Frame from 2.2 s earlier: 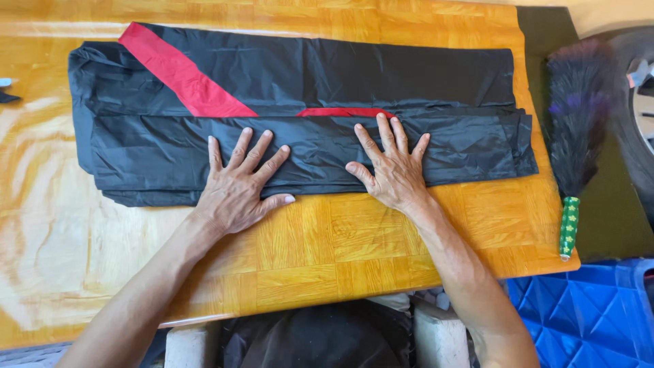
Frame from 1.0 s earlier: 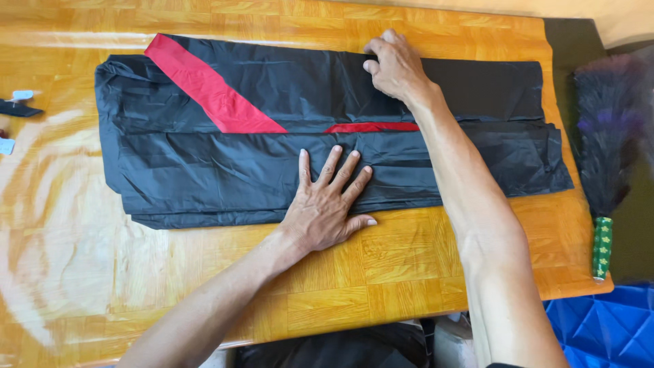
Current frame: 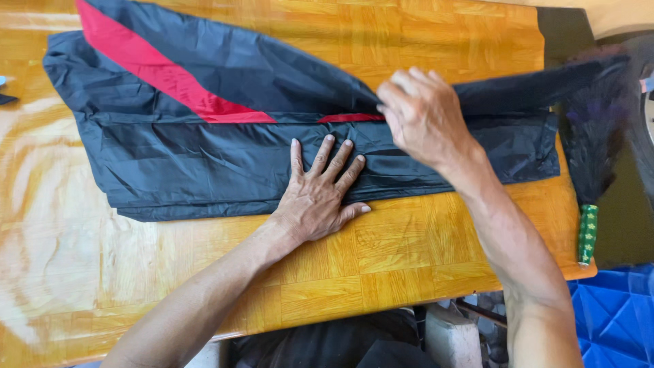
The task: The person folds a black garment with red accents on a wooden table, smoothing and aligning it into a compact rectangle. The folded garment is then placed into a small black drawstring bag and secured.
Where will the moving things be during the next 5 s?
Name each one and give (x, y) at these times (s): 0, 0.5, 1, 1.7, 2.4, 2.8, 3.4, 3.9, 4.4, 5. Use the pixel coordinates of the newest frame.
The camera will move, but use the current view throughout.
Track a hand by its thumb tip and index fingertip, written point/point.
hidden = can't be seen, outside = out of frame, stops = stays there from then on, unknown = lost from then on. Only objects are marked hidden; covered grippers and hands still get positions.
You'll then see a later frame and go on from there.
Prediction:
black garment with red accents: (319, 128) (317, 161) (315, 162) (319, 169) (315, 166) (320, 165) (324, 167) (328, 168) (321, 160) (322, 158)
left hand: (366, 209)/(360, 160) (327, 210)/(316, 211) (346, 191)/(328, 149) (253, 175)/(202, 128) (210, 173)/(190, 138) (194, 159)/(163, 126) (174, 146)/(135, 120) (172, 146)/(133, 120) (165, 134)/(131, 110) (169, 143)/(150, 114)
right hand: (381, 145)/(383, 140) (380, 183)/(378, 188) (327, 146)/(321, 116) (317, 167)/(320, 120) (217, 177)/(197, 142) (204, 190)/(193, 142) (196, 211)/(188, 142) (187, 230)/(178, 143) (179, 219)/(168, 131) (185, 229)/(170, 136)

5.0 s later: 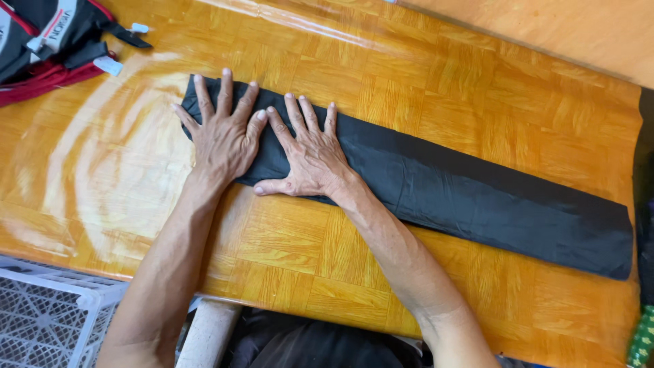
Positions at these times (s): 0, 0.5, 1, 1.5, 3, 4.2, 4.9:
left hand: (272, 121)/(264, 93) (274, 120)/(262, 92) (265, 114)/(248, 84) (218, 96)/(195, 62) (241, 93)/(221, 49) (194, 156)/(195, 146) (208, 174)/(205, 143)
right hand: (260, 198)/(274, 116) (258, 193)/(272, 112) (258, 192)/(272, 114) (260, 191)/(271, 111) (258, 192)/(270, 115) (260, 177)/(268, 116) (258, 176)/(268, 116)

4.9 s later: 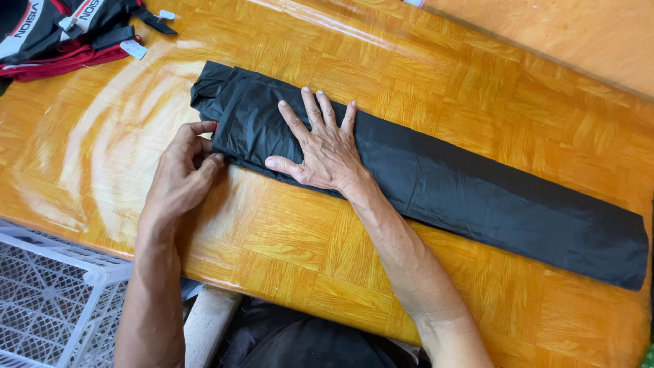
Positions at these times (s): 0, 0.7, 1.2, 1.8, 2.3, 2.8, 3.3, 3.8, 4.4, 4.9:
left hand: (214, 159)/(213, 126) (306, 133)/(305, 92) (313, 146)/(307, 102) (429, 186)/(440, 147) (455, 199)/(457, 150) (501, 224)/(512, 185) (503, 223)/(519, 184) (498, 226)/(512, 189) (347, 206)/(365, 159) (313, 176)/(352, 151)
right hand: (265, 164)/(278, 104) (276, 170)/(302, 99) (394, 172)/(427, 133) (427, 169)/(444, 138) (509, 194)/(533, 171) (547, 204)/(572, 182) (624, 211)/outside (555, 220)/(580, 194) (535, 248)/(573, 196) (550, 253)/(517, 231)

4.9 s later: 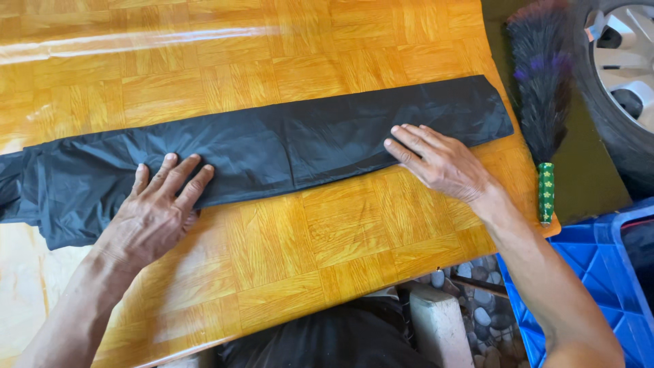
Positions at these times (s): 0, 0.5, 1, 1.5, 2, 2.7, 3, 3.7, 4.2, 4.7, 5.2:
black garment with red accents: (257, 153) (262, 145) (270, 179) (237, 164) (232, 164) (228, 169) (229, 165) (228, 168) (239, 163) (226, 164) (207, 168)
left hand: (181, 205)/(199, 162) (145, 191)/(171, 170) (144, 155)/(147, 165) (144, 131)/(142, 132) (142, 133)/(144, 129) (297, 145)/(282, 95) (345, 159)/(320, 118) (225, 151)/(206, 117) (220, 150)/(205, 115) (226, 150)/(205, 116) (207, 152)/(185, 120)
right hand: (419, 155)/(381, 152) (442, 144)/(415, 132) (413, 113)/(393, 110) (265, 182)/(260, 131) (401, 118)/(416, 86) (415, 110)/(446, 86) (412, 111)/(442, 88) (324, 131)/(339, 81) (278, 156)/(287, 112) (424, 118)/(443, 91) (222, 174)/(218, 130)

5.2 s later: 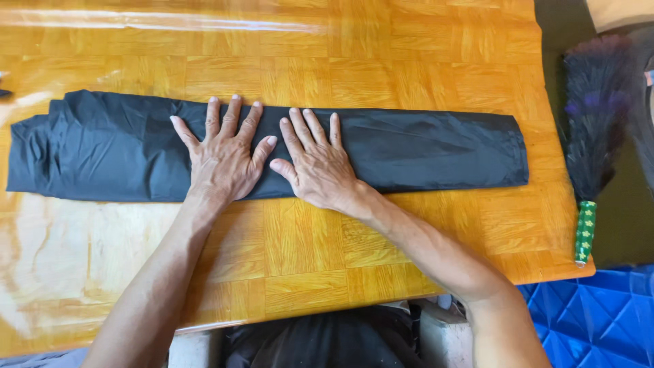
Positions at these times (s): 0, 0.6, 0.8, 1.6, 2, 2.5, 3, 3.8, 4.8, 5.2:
black garment with red accents: (271, 151) (274, 150) (275, 148) (278, 148) (274, 150) (276, 153) (271, 149) (293, 145) (279, 151) (272, 152)
left hand: (275, 136)/(260, 101) (198, 140)/(171, 102) (197, 140)/(170, 101) (158, 109)/(109, 84) (167, 124)/(139, 81) (105, 112)/(81, 92) (221, 144)/(202, 103) (345, 152)/(339, 113) (347, 152)/(337, 112) (344, 151)/(334, 111)
right hand: (283, 159)/(288, 117) (243, 161)/(255, 111) (199, 171)/(196, 115) (200, 184)/(198, 115) (199, 186)/(199, 114) (200, 186)/(200, 116) (214, 185)/(217, 113) (328, 170)/(355, 108) (410, 130)/(429, 96) (362, 132)/(376, 102)

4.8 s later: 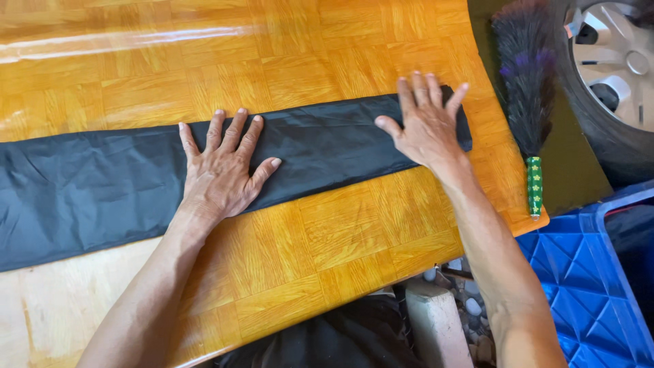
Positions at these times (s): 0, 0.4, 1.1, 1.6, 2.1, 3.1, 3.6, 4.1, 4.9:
black garment with red accents: (209, 172) (202, 175) (228, 173) (212, 165) (220, 209) (225, 179) (227, 182) (214, 182) (199, 179)
left hand: (281, 158)/(263, 119) (277, 158)/(259, 118) (222, 157)/(216, 124) (108, 153)/(88, 142) (140, 250)/(157, 256) (369, 182)/(372, 147) (385, 168)/(387, 136) (323, 91)/(352, 99) (336, 135)/(343, 114)
right hand: (342, 122)/(353, 84) (294, 134)/(303, 99) (365, 129)/(360, 119) (423, 151)/(408, 160) (400, 176)/(391, 177) (457, 202)/(456, 183) (440, 149)/(436, 143) (394, 173)/(373, 136) (336, 159)/(351, 119)

